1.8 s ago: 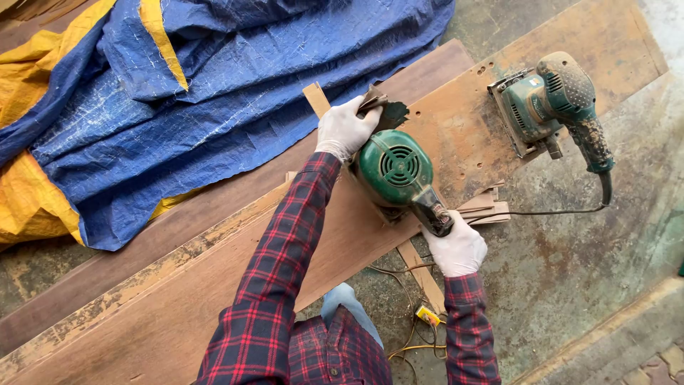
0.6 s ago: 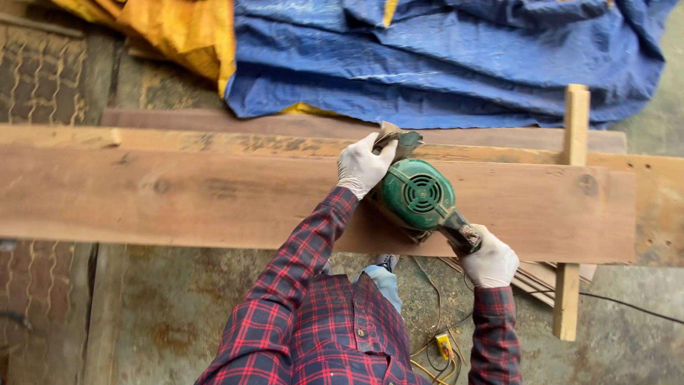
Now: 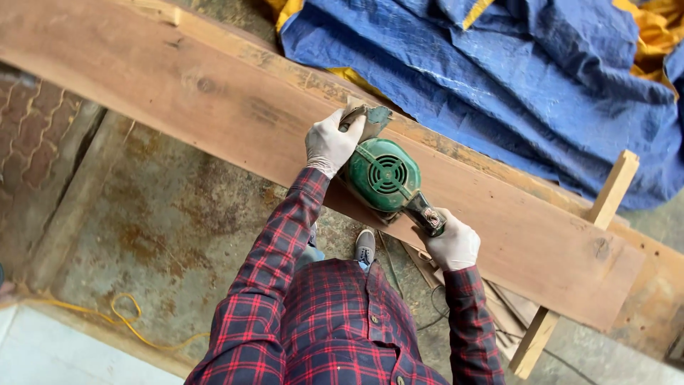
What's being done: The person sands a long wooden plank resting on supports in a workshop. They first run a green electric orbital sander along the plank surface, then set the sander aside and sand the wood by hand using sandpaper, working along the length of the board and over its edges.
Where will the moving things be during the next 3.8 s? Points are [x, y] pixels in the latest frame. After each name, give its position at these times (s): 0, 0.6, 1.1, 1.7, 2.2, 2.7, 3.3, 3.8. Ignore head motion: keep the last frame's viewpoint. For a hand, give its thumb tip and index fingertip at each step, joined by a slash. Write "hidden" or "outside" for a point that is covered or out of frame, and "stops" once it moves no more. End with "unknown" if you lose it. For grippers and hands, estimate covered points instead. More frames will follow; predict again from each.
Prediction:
green electric orbital sander: [384, 182] [398, 202] [411, 202] [390, 200] [325, 188] [297, 173] [283, 165] [238, 141]
worn blue-gray sandpaper: [376, 119] [369, 148] [381, 158] [357, 155] [284, 140] [256, 125] [234, 120] [173, 92]
folded brown sandpaper: [354, 113] [346, 152] [359, 160] [335, 158] [263, 145] [233, 128] [214, 121] [153, 99]
left hand: [363, 116]/[355, 109] [355, 152]/[346, 155] [367, 162]/[357, 167] [342, 160]/[336, 165] [269, 147]/[265, 148] [239, 131]/[235, 131] [218, 124]/[217, 124] [155, 98]/[160, 101]
right hand: [412, 227]/[431, 210] [438, 234]/[450, 209] [450, 232]/[462, 208] [431, 230]/[444, 208] [370, 220]/[382, 195] [342, 209]/[357, 186] [332, 197]/[345, 174] [295, 172]/[308, 149]

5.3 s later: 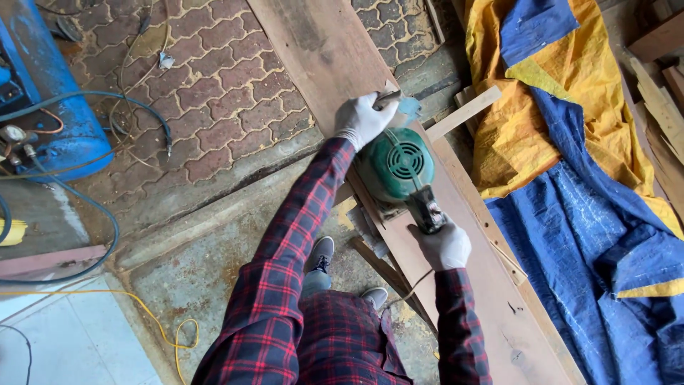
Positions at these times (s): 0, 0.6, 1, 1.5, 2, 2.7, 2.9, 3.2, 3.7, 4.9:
green electric orbital sander: [400, 171] [388, 178] [453, 192] [482, 229] [438, 163] [363, 157] [382, 168] [442, 203] [503, 283] [396, 144]
worn blue-gray sandpaper: [407, 108] [395, 119] [470, 136] [512, 173] [458, 108] [378, 100] [398, 112] [471, 149] [548, 236] [426, 94]
folded brown sandpaper: [387, 96] [374, 107] [456, 120] [501, 158] [445, 92] [355, 84] [378, 95] [454, 131] [537, 217] [409, 75]
left hand: [395, 102]/[383, 103] [383, 111]/[375, 109] [463, 127]/[450, 125] [507, 165]/[494, 157] [454, 97]/[442, 98] [367, 89]/[354, 91] [387, 98]/[373, 102] [465, 136]/[454, 132] [545, 226]/[531, 217] [417, 82]/[412, 75]
right hand: [409, 227]/[429, 216] [405, 233]/[424, 224] [449, 251]/[471, 247] [469, 287]/[490, 293] [432, 223]/[452, 219] [376, 217]/[395, 212] [392, 228]/[410, 222] [437, 265]/[457, 261] [480, 338]/[498, 344] [385, 205]/[406, 203]

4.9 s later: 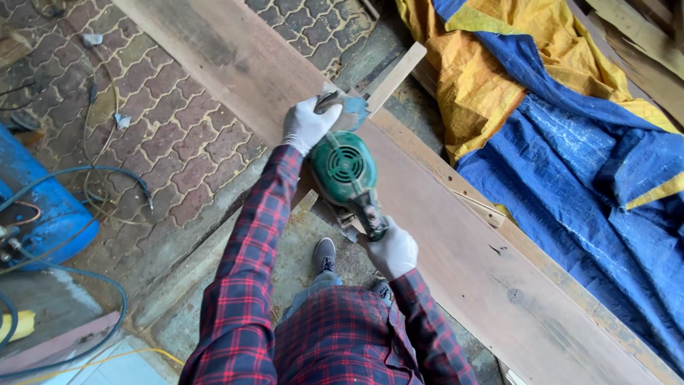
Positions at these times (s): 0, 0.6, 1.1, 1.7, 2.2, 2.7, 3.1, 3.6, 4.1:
green electric orbital sander: [345, 173] [368, 160] [467, 222] [503, 276] [448, 249] [350, 183] [336, 146] [350, 159] [417, 207]
worn blue-gray sandpaper: [354, 111] [381, 98] [487, 161] [530, 221] [471, 191] [373, 129] [358, 94] [380, 111] [451, 166]
folded brown sandpaper: [329, 99] [359, 83] [470, 148] [514, 211] [456, 182] [354, 109] [340, 68] [368, 83] [446, 139]
left hand: [339, 105]/[333, 96] [370, 91]/[358, 88] [481, 155]/[467, 148] [523, 218]/[505, 214] [463, 188]/[454, 183] [364, 115]/[356, 112] [347, 76]/[346, 73] [369, 93]/[370, 88] [451, 147]/[448, 140]
right hand: [359, 236]/[378, 223] [379, 223]/[398, 210] [467, 280]/[484, 274] [496, 330]/[509, 327] [444, 305]/[462, 297] [351, 248]/[370, 238] [342, 214]/[357, 206] [347, 241]/[360, 232] [396, 278]/[412, 274]

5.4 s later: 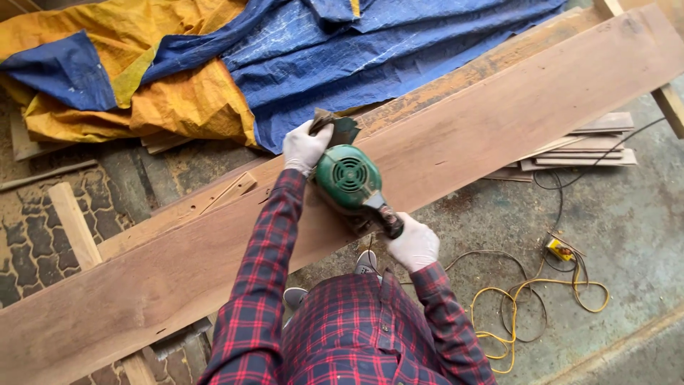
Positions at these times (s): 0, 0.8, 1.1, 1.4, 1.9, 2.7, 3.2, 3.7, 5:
green electric orbital sander: [349, 183] [336, 182] [294, 199] [248, 217] [279, 207] [407, 181] [438, 181] [412, 186] [149, 325]
worn blue-gray sandpaper: [344, 130] [321, 133] [271, 151] [224, 168] [262, 156] [402, 124] [429, 121] [409, 127] [113, 277]
folded brown sandpaper: [322, 121] [300, 124] [247, 147] [196, 167] [236, 150] [386, 113] [416, 114] [394, 115] [87, 274]
left hand: [330, 124]/[323, 123] [306, 128]/[303, 128] [253, 147]/[251, 145] [204, 168]/[201, 166] [243, 153]/[238, 151] [393, 117]/[390, 112] [423, 118]/[415, 115] [400, 121]/[397, 119] [92, 280]/[94, 267]
right hand: [378, 236]/[391, 221] [362, 230]/[380, 213] [328, 240]/[342, 221] [287, 258]/[297, 239] [314, 254]/[324, 233] [418, 237]/[438, 225] [449, 233]/[472, 228] [411, 238]/[439, 216] outside/[134, 379]

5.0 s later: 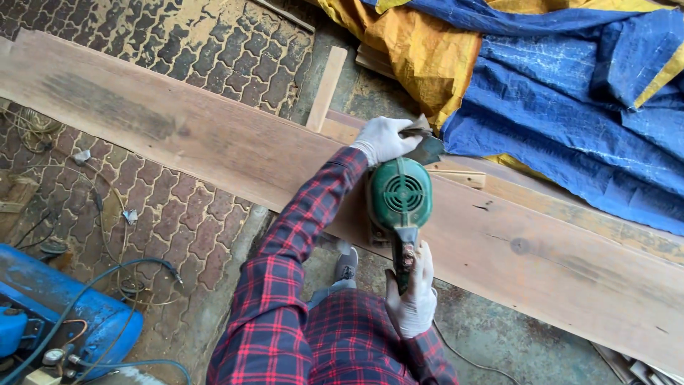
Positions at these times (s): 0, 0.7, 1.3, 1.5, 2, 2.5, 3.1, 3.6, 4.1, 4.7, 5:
green electric orbital sander: [400, 201] [266, 145] [249, 140] [257, 138] [248, 175] stops
worn blue-gray sandpaper: [427, 149] [287, 87] [279, 83] [285, 81] [255, 23] [392, 206] [480, 266] [598, 283] [591, 280] [418, 203] [352, 153]
folded brown sandpaper: [417, 128] [269, 68] [260, 59] [267, 56] [215, 12] [365, 206] [448, 272] [364, 206] [348, 197] [339, 195] [345, 202]
left hand: [420, 138]/[419, 126] [275, 77]/[275, 69] [263, 70]/[262, 65] [268, 65]/[268, 62] [225, 19]/[230, 19] [368, 203]/[365, 213] [458, 282]/[459, 262] [359, 223]/[375, 197] [363, 213]/[355, 187] [355, 208]/[340, 181] [356, 211]/[342, 184]
right hand: [392, 274]/[421, 248] [249, 209]/[247, 178] [359, 175]/[388, 145] [390, 196]/[426, 174] [481, 239]/[433, 201] [392, 297]/[382, 286] [471, 298]/[478, 274] [579, 299]/[589, 279] [569, 299]/[572, 268] [415, 230]/[401, 206] [362, 181]/[340, 158]

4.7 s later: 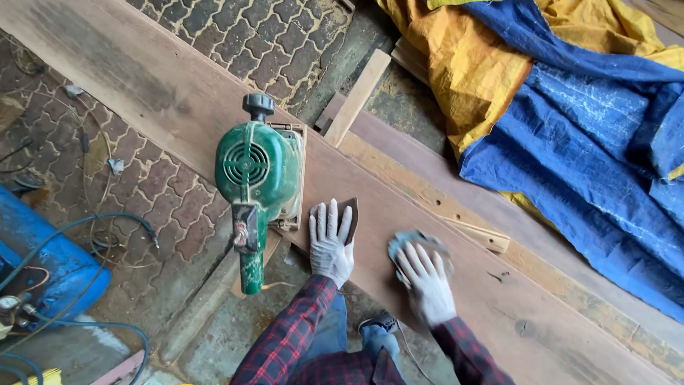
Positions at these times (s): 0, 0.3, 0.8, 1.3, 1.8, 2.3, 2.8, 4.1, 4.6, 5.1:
worn blue-gray sandpaper: [419, 255] [369, 184] [344, 179] [424, 279] [452, 328] [360, 273] [344, 247] [355, 277] [382, 239] [402, 224]
folded brown sandpaper: [341, 220] [345, 230] [329, 227] [328, 204] [325, 203] [304, 254] [308, 281] [318, 222] [319, 236] [325, 236]
left hand: [352, 238]/[347, 208] [353, 242]/[348, 212] [339, 239]/[329, 216] [343, 219]/[331, 189] [338, 212]/[333, 189] [310, 264]/[301, 238] [303, 290]/[312, 269] [330, 229]/[321, 208] [333, 241]/[315, 221] [338, 247]/[320, 220]
right hand: [407, 280]/[401, 253] [371, 216]/[355, 185] [349, 212]/[329, 189] [425, 308]/[408, 285] [458, 366]/[429, 335] [366, 305]/[338, 285] [338, 273]/[324, 251] [353, 308]/[337, 285] [376, 266]/[366, 242] [396, 251]/[384, 227]

